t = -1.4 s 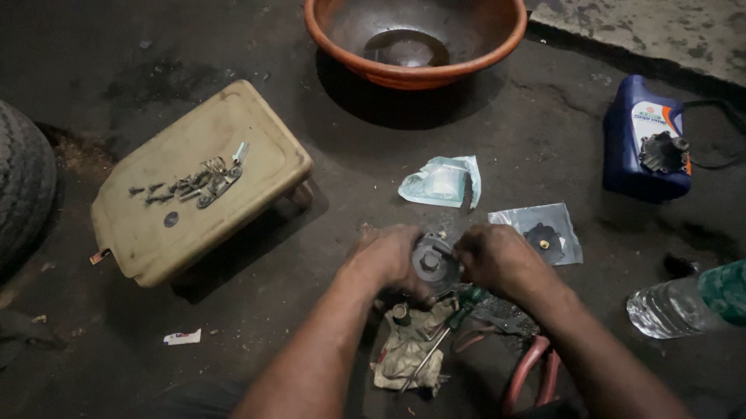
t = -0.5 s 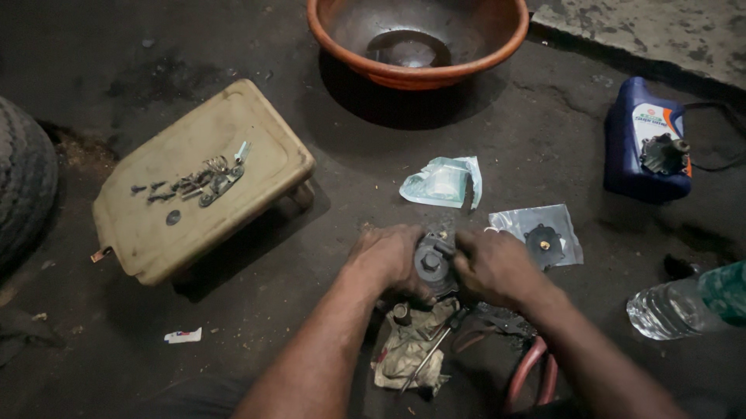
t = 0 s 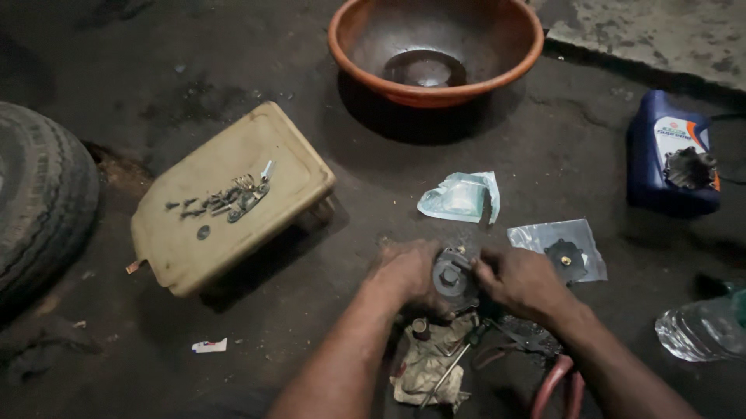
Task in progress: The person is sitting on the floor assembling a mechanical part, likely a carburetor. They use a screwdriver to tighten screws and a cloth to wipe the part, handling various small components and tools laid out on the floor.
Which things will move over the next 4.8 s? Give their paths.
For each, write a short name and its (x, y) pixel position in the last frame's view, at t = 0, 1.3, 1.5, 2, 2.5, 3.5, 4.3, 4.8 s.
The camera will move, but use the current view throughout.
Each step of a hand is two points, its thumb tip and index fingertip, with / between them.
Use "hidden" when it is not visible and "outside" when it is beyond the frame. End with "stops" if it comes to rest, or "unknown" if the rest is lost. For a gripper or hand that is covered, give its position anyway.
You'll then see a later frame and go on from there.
bunch of small metal screws: (182, 206) (188, 190) (192, 196) (141, 202) hidden hidden hidden hidden
left hand: (444, 313)/(437, 252) (185, 199)/(186, 183) (195, 195)/(196, 183) (122, 181)/(133, 183) (194, 192)/(176, 195) (211, 177)/(208, 176) (439, 202)/(435, 223) (441, 238)/(422, 242)
right hand: (477, 263)/(479, 260) (478, 267)/(484, 276) (478, 269)/(479, 276) (477, 267)/(480, 276) (476, 268)/(479, 274) (466, 261)/(473, 261) (456, 279)/(453, 272) (453, 310)/(444, 307)

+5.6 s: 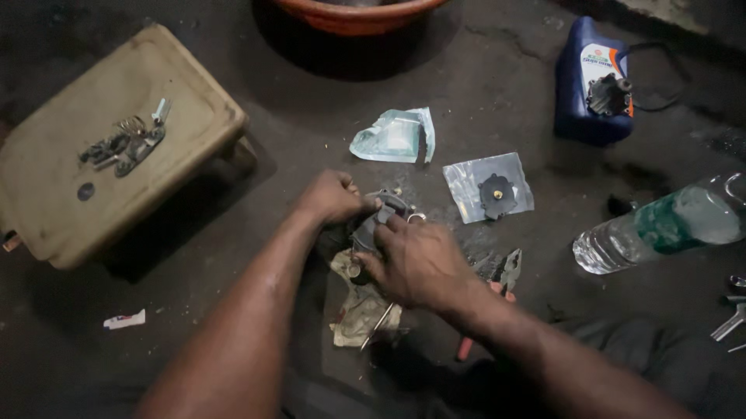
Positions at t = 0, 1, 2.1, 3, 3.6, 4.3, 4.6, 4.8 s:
left hand: (378, 203)/(352, 203) (370, 189)/(353, 193) (356, 200)/(348, 196) (370, 164)/(365, 175) (396, 179)/(387, 181) (367, 241)/(366, 211) stops
right hand: (362, 257)/(384, 239) (374, 257)/(398, 267) (362, 257)/(394, 274) (368, 244)/(379, 245) (398, 185)/(393, 167) (397, 189)/(395, 189) (391, 211)/(397, 208) (388, 200)/(411, 209)

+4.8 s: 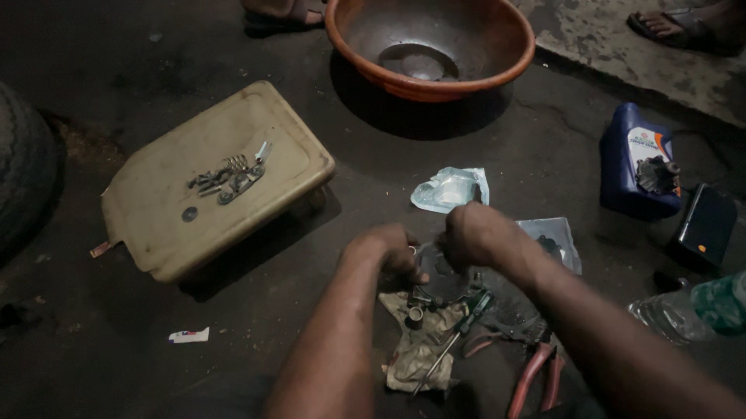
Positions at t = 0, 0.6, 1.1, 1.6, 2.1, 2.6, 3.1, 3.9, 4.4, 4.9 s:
round grey metal carburetor assembly: (442, 274) (439, 276) (437, 280) (434, 277) (434, 283) (433, 283) (434, 280) (431, 281) (433, 286) (432, 279)
left hand: (420, 284)/(417, 255) (408, 275)/(407, 263) (403, 236)/(402, 240) (409, 229)/(411, 230) (425, 227)/(437, 216) (393, 275)/(415, 251) (400, 276)/(413, 264) (404, 267)/(404, 253) (393, 219)/(397, 224) (427, 210)/(418, 203)
right hand: (442, 246)/(463, 257) (434, 227)/(460, 247) (434, 240)/(449, 243) (436, 238)/(459, 252) (423, 226)/(415, 199) (426, 248)/(412, 242) (426, 257)/(415, 249) (410, 252)/(409, 241) (418, 254)/(427, 247) (421, 219)/(421, 205)

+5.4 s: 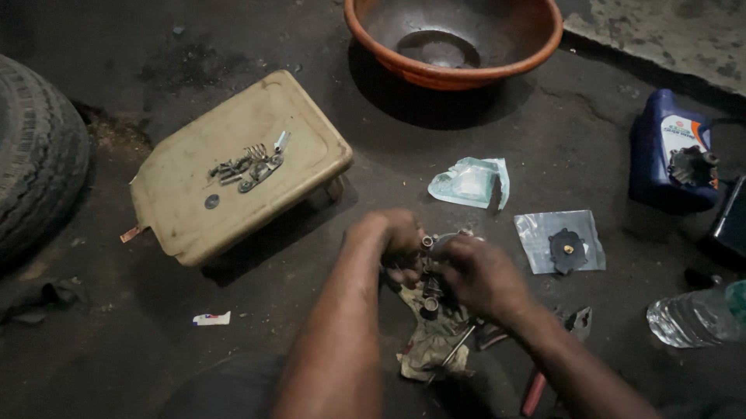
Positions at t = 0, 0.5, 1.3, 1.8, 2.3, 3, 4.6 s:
left hand: (420, 241)/(417, 258) (417, 249)/(426, 266) (418, 247)/(426, 259) (416, 243)/(422, 250) (417, 243)/(422, 241) (436, 241)/(434, 220) (424, 245)/(423, 229)
right hand: (442, 271)/(436, 261) (432, 273)/(429, 265) (420, 280)/(440, 269) (422, 276)/(424, 268) (420, 279)/(429, 253) (476, 250)/(492, 216) (704, 319)/(697, 295)

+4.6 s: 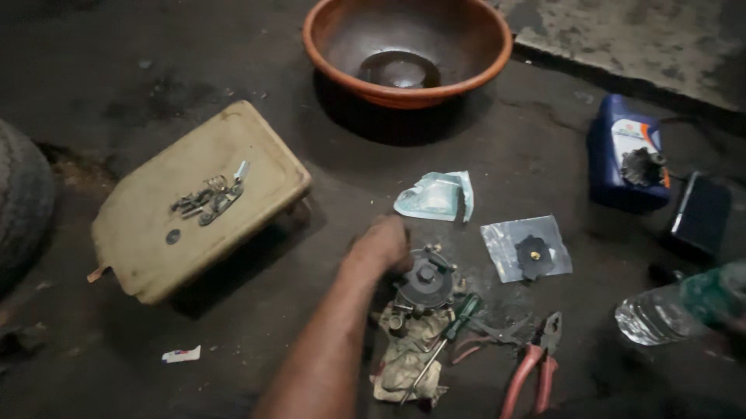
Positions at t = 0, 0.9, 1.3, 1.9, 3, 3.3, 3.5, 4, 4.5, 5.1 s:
small dark screwdriver: hidden (465, 259) (465, 261) (465, 262) (463, 264) (462, 264) (460, 260) (453, 248) (436, 245) (437, 246)
left hand: (404, 263)/(403, 246) (448, 281)/(440, 247) (449, 285)/(439, 248) (435, 298)/(443, 243) (417, 283)/(435, 247) (413, 292)/(430, 251) (424, 283)/(432, 243) (422, 286)/(428, 246) stops
right hand: (676, 329)/(670, 305) (464, 267)/(457, 231) (466, 260)/(458, 233) (467, 261)/(460, 237) (464, 262)/(458, 241) (466, 262)/(456, 242) (469, 267)/(450, 249) (464, 245)/(452, 213) (441, 238)/(418, 216) (433, 245)/(430, 214)

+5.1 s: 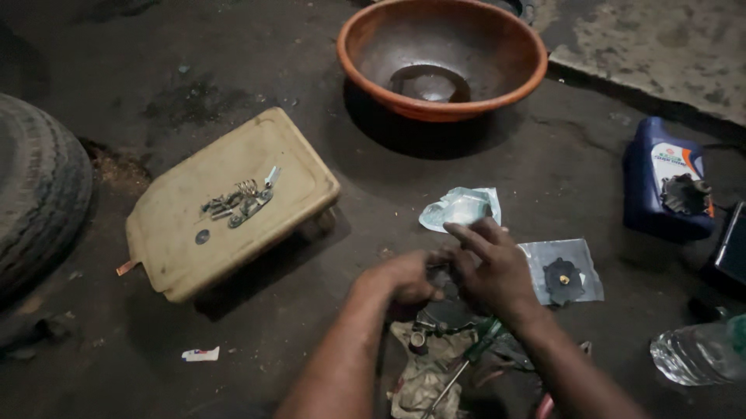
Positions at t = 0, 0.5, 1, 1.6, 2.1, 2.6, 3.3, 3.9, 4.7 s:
small dark screwdriver: (457, 256) (458, 257) (456, 258) (455, 260) (457, 259) (460, 258) (429, 268) (429, 272) hidden
left hand: (441, 300)/(448, 260) (444, 298)/(445, 257) (443, 302)/(447, 258) (444, 299)/(450, 257) (443, 297)/(438, 257) (443, 304)/(431, 267) (445, 298)/(434, 275) (439, 298)/(436, 289) (432, 292)/(434, 283)
right hand: (452, 255)/(451, 223) (463, 257)/(451, 218) (452, 258)/(449, 225) (454, 248)/(448, 224) (456, 251)/(445, 223) (461, 253)/(446, 224) (439, 263)/(421, 233) (434, 261)/(425, 238) (427, 257)/(412, 225)

